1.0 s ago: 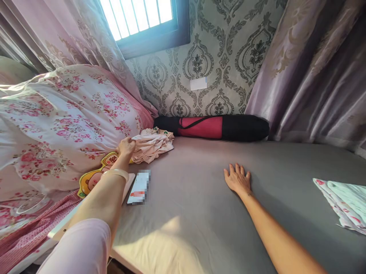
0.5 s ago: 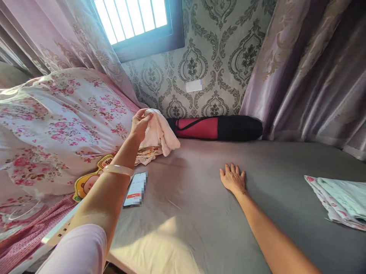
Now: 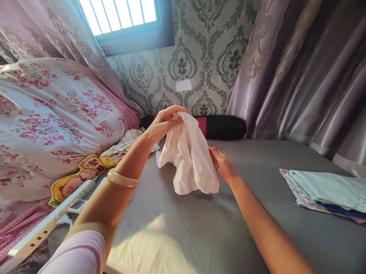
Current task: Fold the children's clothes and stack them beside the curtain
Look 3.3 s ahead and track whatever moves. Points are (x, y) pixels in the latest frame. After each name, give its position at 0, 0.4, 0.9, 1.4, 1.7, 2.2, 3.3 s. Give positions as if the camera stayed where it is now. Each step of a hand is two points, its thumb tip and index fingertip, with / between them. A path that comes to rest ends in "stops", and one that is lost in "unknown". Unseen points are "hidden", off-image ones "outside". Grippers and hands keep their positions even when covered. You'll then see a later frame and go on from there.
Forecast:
pale pink long-sleeved child's shirt: (189, 155) (196, 172) (208, 182) (209, 188) (211, 180) (208, 181) (212, 182)
left hand: (185, 119)/(188, 115) (186, 145)/(197, 140) (208, 165)/(210, 162) (213, 166)/(213, 163) (204, 167)/(208, 163) (198, 162)/(194, 169) (195, 166)/(195, 167)
right hand: (213, 148)/(202, 150) (215, 164)/(211, 168) (246, 177)/(242, 180) (216, 172)/(213, 166) (231, 159)/(226, 156) (229, 162)/(227, 161) (234, 163)/(234, 164)

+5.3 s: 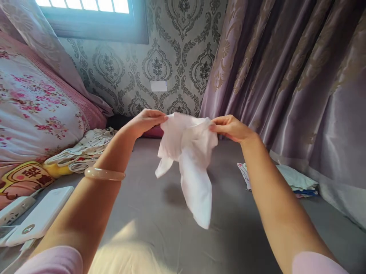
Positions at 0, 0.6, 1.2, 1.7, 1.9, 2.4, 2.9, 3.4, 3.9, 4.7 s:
pale pink long-sleeved child's shirt: (188, 148) (182, 141) (190, 143) (186, 138) (179, 148) (186, 135) (187, 173) (182, 211) (183, 190) (182, 186)
left hand: (170, 115)/(167, 119) (170, 111)/(168, 115) (172, 114)/(171, 116) (165, 104)/(167, 107) (169, 109)/(172, 109) (156, 108)/(158, 101) (147, 116)/(151, 115) (165, 163)/(165, 166) (167, 151)/(167, 153) (172, 150)/(169, 151)
right hand: (211, 126)/(208, 127) (204, 123)/(205, 122) (206, 117)/(207, 116) (202, 116)/(203, 114) (203, 119)/(204, 117) (218, 114)/(218, 110) (221, 126)/(219, 124) (197, 165)/(196, 167) (195, 154)/(195, 155) (191, 151)/(191, 152)

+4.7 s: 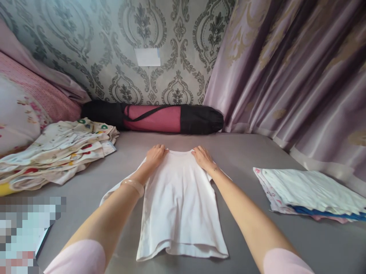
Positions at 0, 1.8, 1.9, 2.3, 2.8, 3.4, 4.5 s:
pale pink long-sleeved child's shirt: (181, 199) (178, 191) (178, 191) (176, 191) (176, 191) (175, 190) (179, 193)
left hand: (168, 151)/(164, 152) (211, 168)/(207, 160) (211, 169)/(207, 161) (212, 169)/(209, 160) (212, 169)/(210, 161) (212, 170)/(209, 161) (126, 189)/(114, 183)
right hand: (193, 153)/(193, 152) (261, 186)/(255, 185) unknown

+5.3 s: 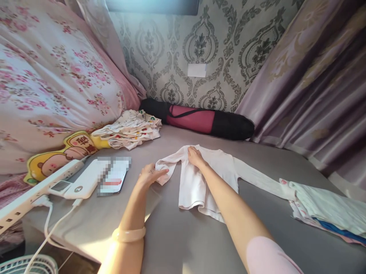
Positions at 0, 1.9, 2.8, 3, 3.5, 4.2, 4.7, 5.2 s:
left hand: (167, 170)/(160, 171) (145, 146)/(145, 146) (178, 154)/(176, 149) (165, 153)/(161, 147) (154, 151)/(148, 144) (179, 189)/(172, 196) (191, 213)/(185, 204) (185, 201)/(187, 203)
right hand: (189, 152)/(186, 149) (182, 152)/(185, 147) (183, 153)/(185, 147) (183, 152)/(185, 147) (183, 151)/(186, 147) (242, 198)/(241, 203) (243, 235)/(246, 228) (244, 217)/(240, 221)

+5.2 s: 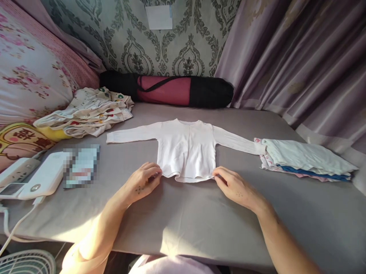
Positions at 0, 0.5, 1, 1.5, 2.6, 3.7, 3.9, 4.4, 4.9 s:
left hand: (160, 175)/(163, 176) (148, 171)/(156, 167) (146, 173)/(152, 177) (188, 179)/(196, 181) (226, 186)/(226, 188) (185, 148)/(184, 154) (164, 144)/(164, 148) (158, 143)/(156, 147) (159, 140)/(157, 142)
right hand: (218, 177)/(214, 181) (223, 176)/(213, 176) (228, 183)/(219, 188) (225, 151)/(220, 150) (225, 141)/(217, 140) (212, 188)/(206, 173) (222, 201)/(214, 187) (159, 181)/(161, 183) (154, 178)/(154, 179)

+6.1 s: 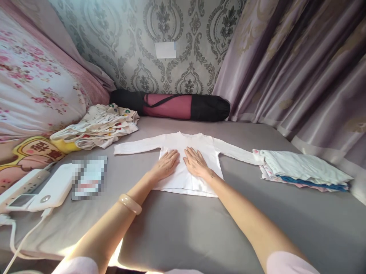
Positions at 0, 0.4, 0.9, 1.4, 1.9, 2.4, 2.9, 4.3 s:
left hand: (179, 161)/(180, 154) (174, 170)/(174, 154) (158, 179)/(160, 159) (187, 156)/(185, 149) (178, 177)/(180, 161) (160, 183)/(167, 170) (190, 182)/(190, 169) (203, 186)/(205, 181)
right hand: (184, 157)/(184, 150) (182, 170)/(180, 158) (202, 217)/(186, 202) (197, 153)/(198, 146) (202, 178)/(200, 164) (225, 208)/(215, 192) (193, 194)/(189, 177) (255, 157)/(250, 154)

